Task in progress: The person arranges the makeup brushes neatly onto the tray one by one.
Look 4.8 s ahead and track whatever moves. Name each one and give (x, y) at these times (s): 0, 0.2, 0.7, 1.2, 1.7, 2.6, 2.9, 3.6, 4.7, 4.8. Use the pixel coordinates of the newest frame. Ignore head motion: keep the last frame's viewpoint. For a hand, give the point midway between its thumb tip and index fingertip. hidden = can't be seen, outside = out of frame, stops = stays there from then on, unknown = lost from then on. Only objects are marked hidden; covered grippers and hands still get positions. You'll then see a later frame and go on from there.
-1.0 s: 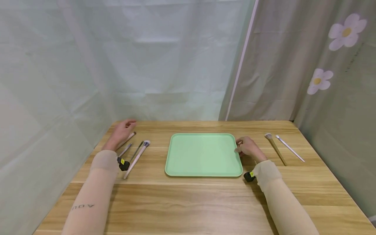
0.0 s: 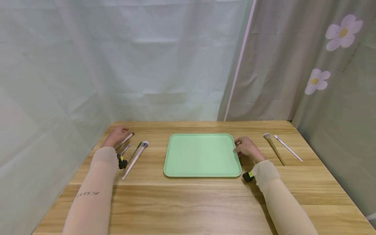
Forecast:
small pink brush with dark tip: (123, 143) (123, 143) (124, 142) (124, 141) (124, 141) (124, 136) (126, 134) (133, 134) (147, 134) (149, 135)

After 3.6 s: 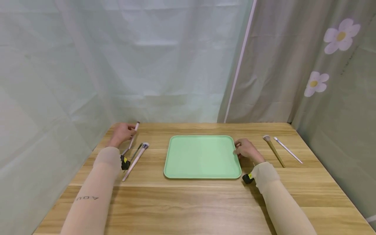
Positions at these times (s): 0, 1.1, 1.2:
small pink brush with dark tip: (134, 135) (148, 135) (150, 136)
left hand: (129, 130) (143, 129) (144, 130)

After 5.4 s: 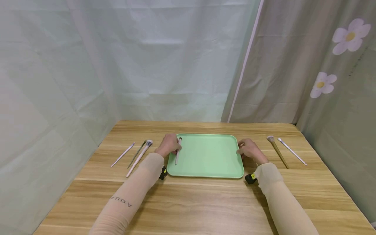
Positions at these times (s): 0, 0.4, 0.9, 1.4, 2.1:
left hand: (173, 150) (173, 150) (172, 140) (171, 133) (160, 125)

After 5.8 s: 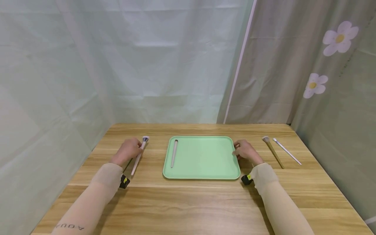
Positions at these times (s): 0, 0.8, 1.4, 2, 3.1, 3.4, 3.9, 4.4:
large pale pink brush with fluffy white head: (139, 156) (143, 152) (147, 152) (153, 151) (166, 150) (168, 150) (173, 151) (178, 153)
left hand: (135, 150) (139, 146) (144, 146) (149, 144) (161, 144) (164, 144) (170, 146) (175, 148)

